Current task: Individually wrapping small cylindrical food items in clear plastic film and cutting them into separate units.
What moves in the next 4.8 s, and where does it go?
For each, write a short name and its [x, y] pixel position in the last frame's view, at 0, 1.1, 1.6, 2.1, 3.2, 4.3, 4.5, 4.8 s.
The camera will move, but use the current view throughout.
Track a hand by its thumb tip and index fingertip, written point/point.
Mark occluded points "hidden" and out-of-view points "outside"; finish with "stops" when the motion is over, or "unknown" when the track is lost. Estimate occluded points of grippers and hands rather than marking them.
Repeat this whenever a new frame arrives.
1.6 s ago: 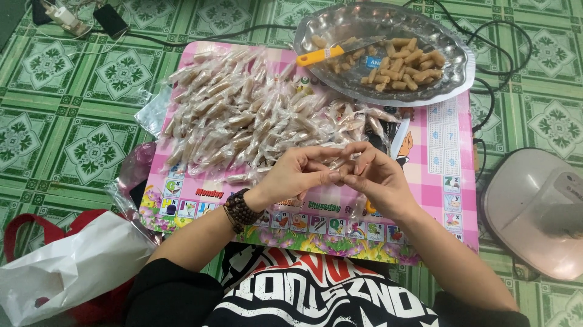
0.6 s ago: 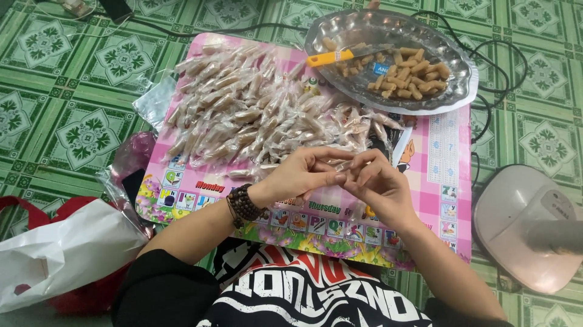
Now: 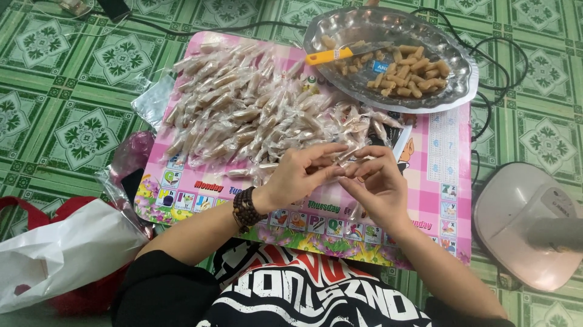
left hand: [340, 167]/[348, 146] [339, 170]/[347, 148] [341, 168]/[350, 143] [341, 173]/[350, 150] [297, 120]/[301, 103] [319, 140]/[319, 147] [316, 142]/[324, 145] [323, 162]/[334, 154]
right hand: [345, 177]/[358, 175] [351, 177]/[367, 181] [348, 177]/[363, 177] [347, 182]/[365, 182] [351, 168]/[359, 166] [345, 170]/[363, 146] [351, 165]/[351, 155] [354, 165]/[352, 157]

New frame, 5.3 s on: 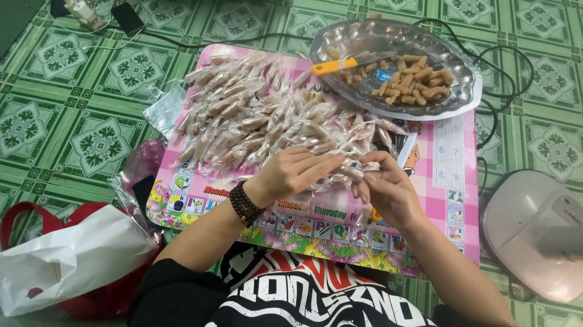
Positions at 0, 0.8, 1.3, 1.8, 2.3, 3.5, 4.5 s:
plastic-wrapped candy piece: [353, 170] [342, 170] [342, 175] [340, 180] [346, 173] [346, 173] hidden
left hand: [330, 167]/[343, 159] [327, 162]/[337, 173] [328, 175]/[341, 162] [328, 170]/[335, 181] [334, 178]/[344, 161] [332, 178]/[347, 158] [306, 134]/[311, 124]
right hand: [370, 176]/[362, 159] [363, 171]/[353, 163] [356, 176]/[343, 185] [354, 183]/[349, 169] [363, 166]/[354, 187] [365, 174]/[350, 181] [361, 162]/[360, 147]

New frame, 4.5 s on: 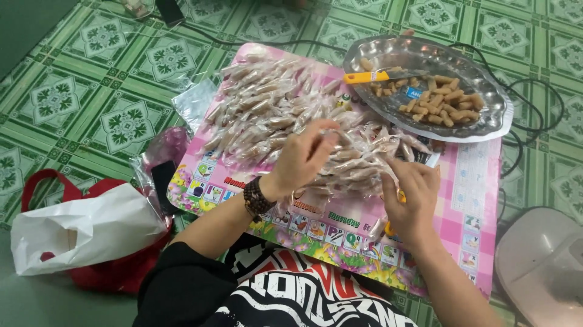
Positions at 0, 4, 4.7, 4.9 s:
plastic-wrapped candy piece: hidden hidden [415, 134] [431, 123]
left hand: [333, 138]/[339, 129] [297, 112]/[295, 110] [408, 136]/[420, 119] [412, 90]/[400, 120]
right hand: [384, 172]/[386, 157] outside [422, 152]/[415, 131] [445, 141]/[443, 117]

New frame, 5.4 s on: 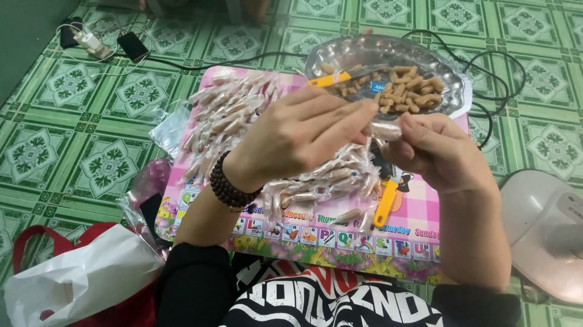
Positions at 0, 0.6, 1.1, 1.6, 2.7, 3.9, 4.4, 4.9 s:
plastic-wrapped candy piece: [384, 130] [373, 128] [374, 133] [376, 139] hidden hidden hidden hidden
plastic-wrapped candy piece: hidden hidden hidden hidden hidden [374, 117] [400, 129] [370, 137]
left hand: [365, 128]/[373, 112] [355, 101]/[343, 138] [389, 167]/[406, 153] [358, 132]/[369, 118] [295, 120]/[295, 121] [353, 105]/[348, 124] [377, 148]/[399, 109] [357, 111]/[344, 158]
right hand: [410, 120]/[408, 153] [383, 135]/[390, 110] [423, 151]/[414, 183] [400, 137]/[383, 116] [340, 143]/[342, 133] [395, 126]/[393, 113] [419, 112]/[406, 122] [384, 157]/[385, 135]

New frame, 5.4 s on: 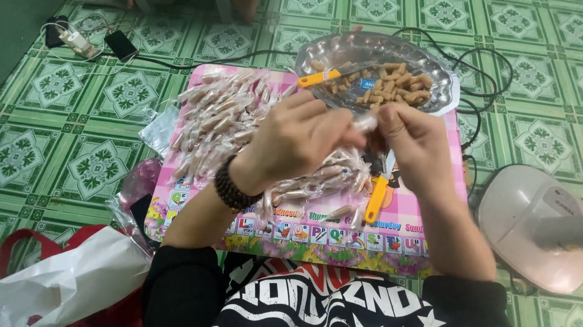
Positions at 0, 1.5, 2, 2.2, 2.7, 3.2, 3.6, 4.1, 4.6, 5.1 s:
plastic-wrapped candy piece: [365, 123] [372, 133] [355, 107] hidden hidden hidden hidden hidden hidden hidden
plastic-wrapped candy piece: hidden hidden hidden hidden hidden hidden [322, 130] [352, 130] [362, 137] [357, 121]
left hand: [361, 131]/[351, 121] [355, 137]/[368, 125] [338, 116]/[349, 95] [316, 126]/[307, 122] [266, 133]/[253, 131] [234, 184]/[228, 180] [314, 155]/[314, 138] [352, 111]/[328, 134] [342, 129]/[357, 112] [346, 131]/[362, 97]
right hand: [382, 114]/[368, 123] [397, 124]/[389, 136] [367, 95]/[370, 112] [345, 105]/[344, 107] [349, 301]/[344, 292] [390, 231]/[402, 232] [346, 144]/[330, 138] [359, 146]/[356, 111] [378, 127]/[371, 146] [370, 123]/[365, 117]

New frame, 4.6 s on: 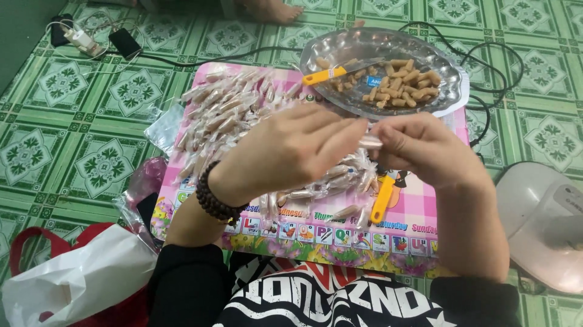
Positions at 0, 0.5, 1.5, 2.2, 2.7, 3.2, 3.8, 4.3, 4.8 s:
plastic-wrapped candy piece: [369, 142] [363, 125] [371, 118] [330, 120] hidden hidden hidden hidden hidden
plastic-wrapped candy piece: hidden hidden hidden hidden hidden [352, 103] [366, 126] [379, 121] [392, 104]
left hand: [347, 135]/[363, 118] [352, 136]/[367, 103] [362, 117]/[361, 99] [298, 126]/[302, 110] [302, 126]/[299, 116] [321, 103]/[332, 107] [346, 122]/[356, 101] [360, 132]/[364, 112] [358, 106]/[359, 95]
right hand: [385, 130]/[378, 150] [377, 126]/[371, 120] [389, 122]/[372, 105] [351, 119]/[352, 129] [388, 261]/[337, 207] unknown

